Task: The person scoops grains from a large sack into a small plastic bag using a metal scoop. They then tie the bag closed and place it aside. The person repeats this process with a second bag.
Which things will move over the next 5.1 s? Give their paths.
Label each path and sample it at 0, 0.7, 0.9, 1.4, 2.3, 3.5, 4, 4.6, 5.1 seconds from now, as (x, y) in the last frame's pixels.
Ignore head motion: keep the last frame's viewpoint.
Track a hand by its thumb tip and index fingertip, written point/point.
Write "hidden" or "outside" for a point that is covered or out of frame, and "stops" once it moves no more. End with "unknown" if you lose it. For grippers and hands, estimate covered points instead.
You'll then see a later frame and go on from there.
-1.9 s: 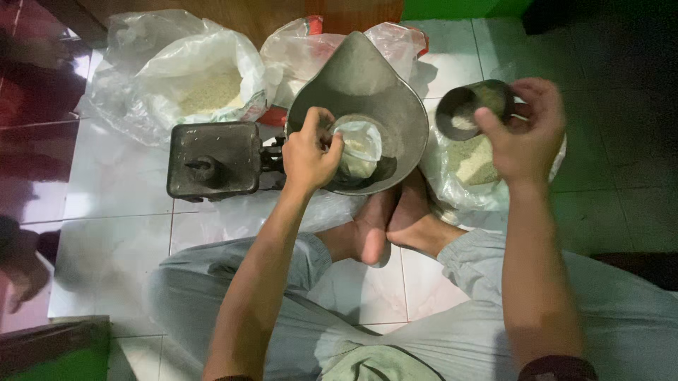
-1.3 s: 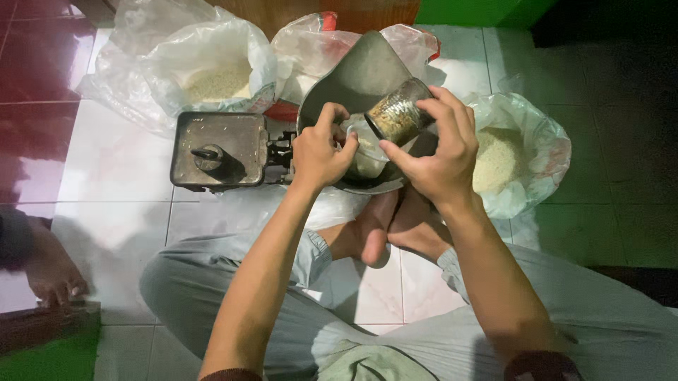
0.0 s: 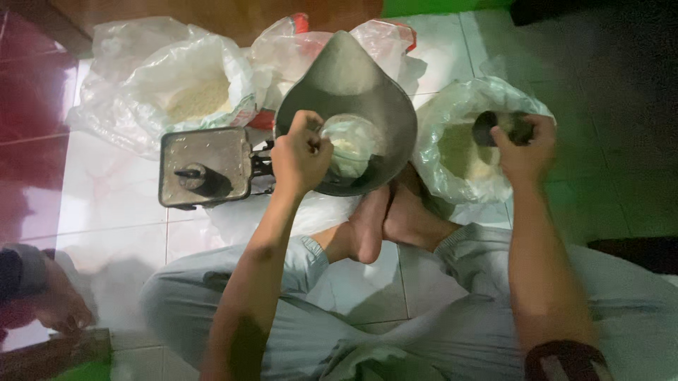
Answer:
metal can scoop: (502, 129) (498, 141) (490, 143) (478, 143) (466, 147) (474, 143) (477, 135) (400, 106) (352, 128)
right hand: (498, 130)/(523, 120) (483, 146)/(510, 129) (476, 150)/(505, 131) (470, 145)/(493, 132) (454, 156)/(480, 131) (470, 147)/(491, 131) (491, 134)/(504, 116) (393, 139)/(418, 92) (356, 156)/(355, 132)

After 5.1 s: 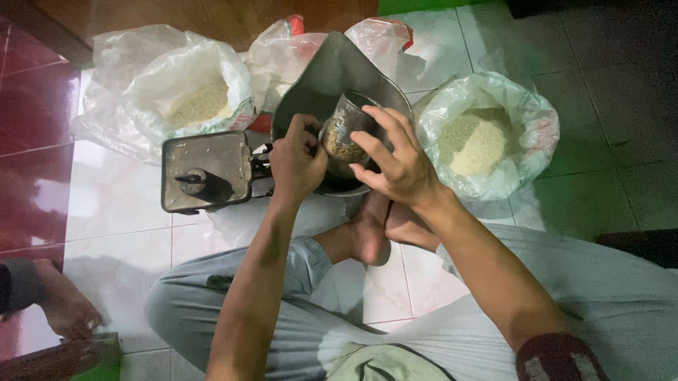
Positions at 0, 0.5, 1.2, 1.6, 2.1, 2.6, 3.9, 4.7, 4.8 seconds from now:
metal can scoop: (347, 129) (406, 87) (481, 137) (496, 133) (472, 140) (486, 125) (484, 129) (484, 128) (473, 133)
right hand: (353, 158)/(351, 133) (408, 116)/(433, 79) (470, 142)/(497, 122) (487, 140)/(504, 120) (461, 155)/(485, 124) (477, 137)/(496, 120) (472, 133)/(504, 112) (479, 135)/(504, 111) (467, 142)/(485, 112)

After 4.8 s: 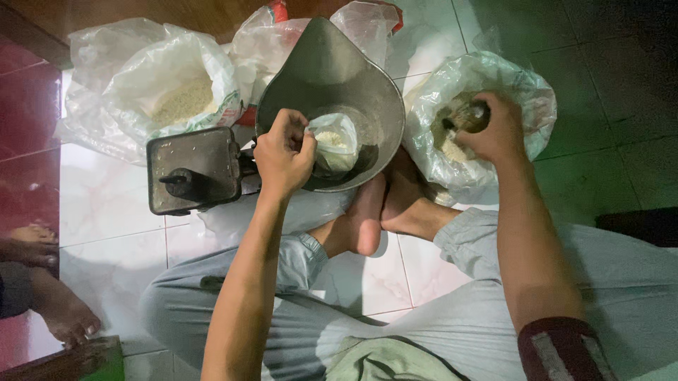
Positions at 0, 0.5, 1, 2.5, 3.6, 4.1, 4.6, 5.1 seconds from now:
metal can scoop: (467, 116) (477, 115) (479, 108) (364, 85) (482, 135) (492, 123) (473, 124) (477, 123)
left hand: (306, 135)/(305, 125) (305, 134)/(304, 125) (306, 135)/(304, 124) (308, 137)/(301, 125) (310, 139)/(305, 127) (307, 124)/(293, 146) (307, 135)/(300, 124) (305, 135)/(300, 124)
right hand: (462, 127)/(479, 94) (480, 113)/(497, 92) (487, 108)/(504, 86) (364, 122)/(381, 73) (476, 136)/(493, 123) (483, 125)/(507, 107) (464, 133)/(483, 115) (492, 123)/(500, 107)

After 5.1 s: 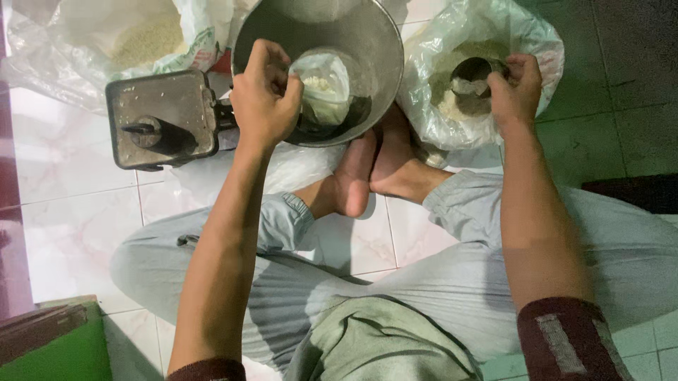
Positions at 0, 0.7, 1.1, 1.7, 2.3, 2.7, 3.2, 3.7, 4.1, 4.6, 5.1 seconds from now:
metal can scoop: (479, 78) (474, 78) (481, 73) (479, 78) (484, 43) (401, 28) (323, 51) (387, 17) (496, 50) (479, 80) (469, 79)
small clear plastic bag of grains: (322, 88) (322, 89) (322, 89) (322, 89) (321, 89) (319, 88) (315, 105) (316, 91) (318, 89) stops
right hand: (495, 78)/(506, 61) (470, 81)/(490, 62) (484, 78)/(504, 57) (487, 77)/(507, 62) (501, 51)/(527, 20) (405, 53)/outside (329, 95)/(335, 47) (391, 54)/outside (510, 58)/(535, 39) (471, 84)/(501, 61) (457, 91)/(486, 65)

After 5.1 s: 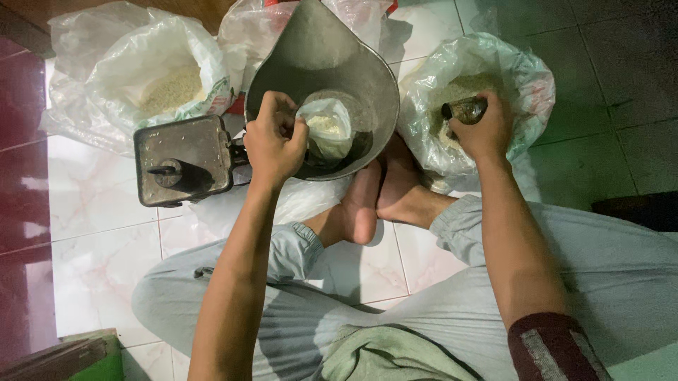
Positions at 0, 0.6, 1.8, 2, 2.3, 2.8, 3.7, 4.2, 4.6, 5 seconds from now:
metal can scoop: (465, 110) (469, 110) (465, 108) (466, 107) (472, 89) (416, 72) (366, 77) (484, 93) (466, 117) (465, 116)
right hand: (455, 121)/(479, 97) (471, 108)/(496, 92) (484, 104)/(493, 90) (486, 104)/(496, 87) (491, 95)/(508, 72) (420, 92)/(457, 48) (361, 115)/(389, 64) (483, 92)/(513, 75) (463, 113)/(487, 95) (457, 121)/(480, 100)

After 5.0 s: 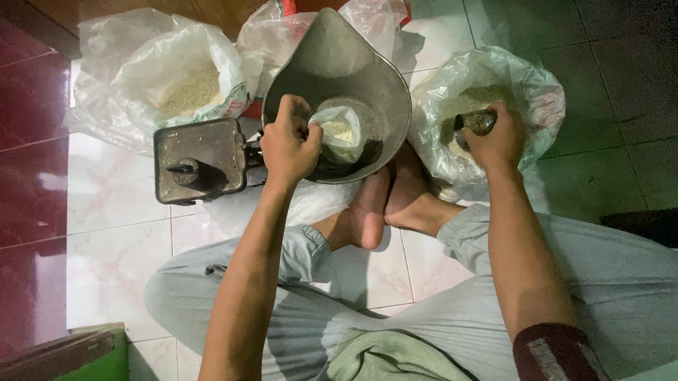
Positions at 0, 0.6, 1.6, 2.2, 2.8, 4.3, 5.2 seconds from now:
metal can scoop: (476, 125) (475, 121) (450, 77) (336, 99) (486, 116) (461, 130) (461, 130)
right hand: (467, 129)/(491, 109) (482, 121)/(498, 105) (459, 81)/(491, 48) (344, 132)/(351, 97) (484, 113)/(506, 99) (349, 121)/(360, 136) (444, 87)/(456, 84)

